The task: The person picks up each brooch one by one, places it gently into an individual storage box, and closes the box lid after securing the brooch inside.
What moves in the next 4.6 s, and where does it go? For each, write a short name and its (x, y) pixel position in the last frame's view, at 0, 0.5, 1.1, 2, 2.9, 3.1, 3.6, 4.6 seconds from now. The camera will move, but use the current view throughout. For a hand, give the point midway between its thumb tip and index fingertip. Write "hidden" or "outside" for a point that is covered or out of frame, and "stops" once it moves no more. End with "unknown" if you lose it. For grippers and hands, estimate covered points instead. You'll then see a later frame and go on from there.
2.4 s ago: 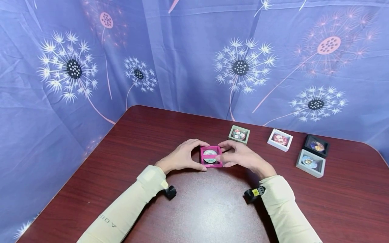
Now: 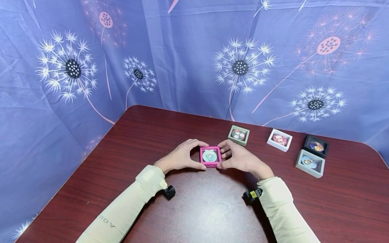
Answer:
pink square storage box with round brooch: (210, 157) (211, 156) (211, 157) (211, 157) (212, 157) (214, 157) (221, 158) (244, 158)
left hand: (210, 158) (209, 158) (210, 158) (210, 159) (211, 158) (213, 158) (219, 158) (241, 157)
right hand: (220, 157) (220, 157) (219, 157) (218, 157) (220, 157) (222, 158) (229, 159) (252, 159)

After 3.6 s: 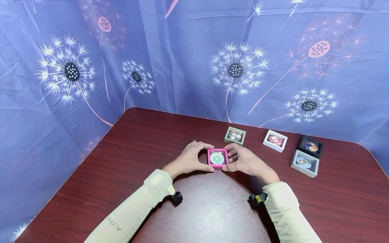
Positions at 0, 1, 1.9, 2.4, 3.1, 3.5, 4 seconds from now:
pink square storage box with round brooch: (218, 159) (240, 158) (255, 159) stops
left hand: (216, 159) (238, 157) (251, 158) (253, 156) stops
right hand: (225, 159) (248, 160) (263, 160) stops

